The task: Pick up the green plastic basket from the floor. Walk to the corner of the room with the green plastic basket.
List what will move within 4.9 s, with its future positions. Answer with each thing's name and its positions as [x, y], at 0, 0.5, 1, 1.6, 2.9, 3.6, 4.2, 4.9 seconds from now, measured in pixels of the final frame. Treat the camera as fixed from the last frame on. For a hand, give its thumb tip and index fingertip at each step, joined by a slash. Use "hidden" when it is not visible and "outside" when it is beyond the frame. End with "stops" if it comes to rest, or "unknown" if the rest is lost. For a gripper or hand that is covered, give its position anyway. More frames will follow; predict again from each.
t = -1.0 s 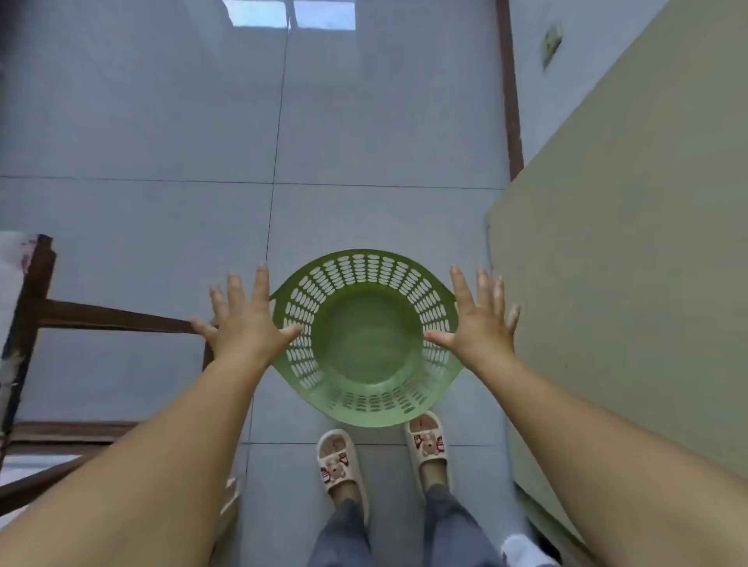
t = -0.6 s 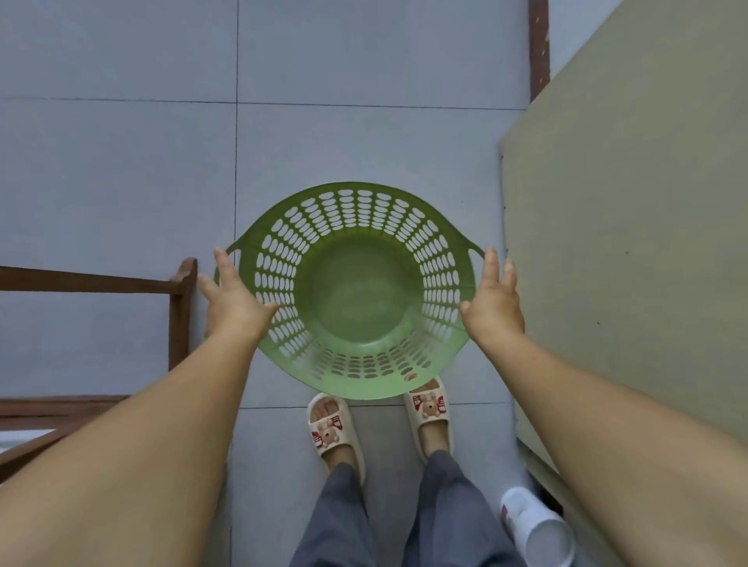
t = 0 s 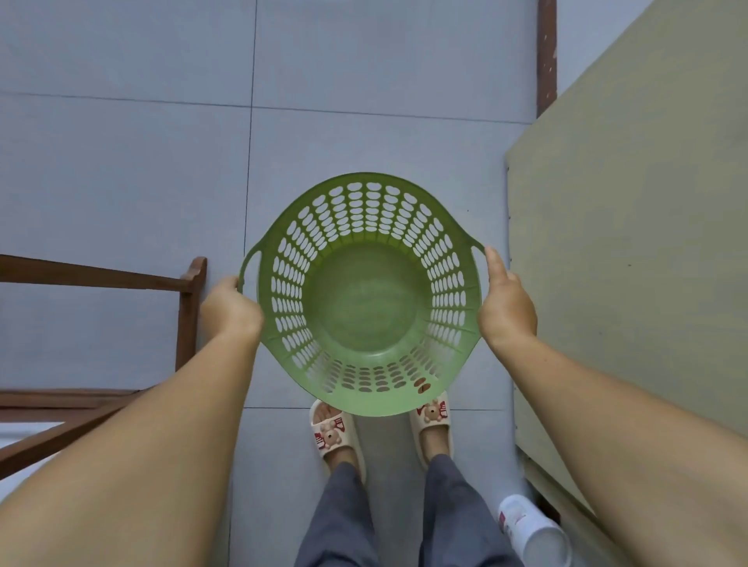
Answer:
green plastic basket: [367, 295] [311, 267] outside hidden outside outside outside outside
left hand: [232, 300]/[241, 284] outside/[59, 222] unknown
right hand: [496, 285]/[488, 248] [615, 200]/[604, 100] unknown

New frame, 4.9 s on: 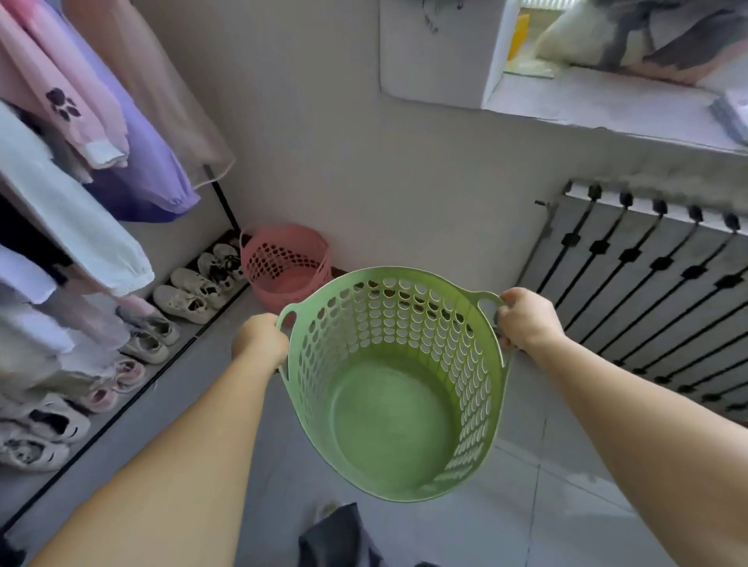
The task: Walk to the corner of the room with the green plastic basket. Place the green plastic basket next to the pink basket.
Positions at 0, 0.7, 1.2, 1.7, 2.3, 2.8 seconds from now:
green plastic basket: [394, 386] [367, 267] [370, 274] stops
left hand: [271, 337]/[285, 336] [311, 243]/[316, 246] [323, 258]/[327, 262] stops
right hand: [510, 314]/[494, 313] [434, 266]/[437, 260] [424, 283]/[424, 277] [424, 291]/[425, 285] [429, 289]/[430, 286] [425, 287]/[435, 284]

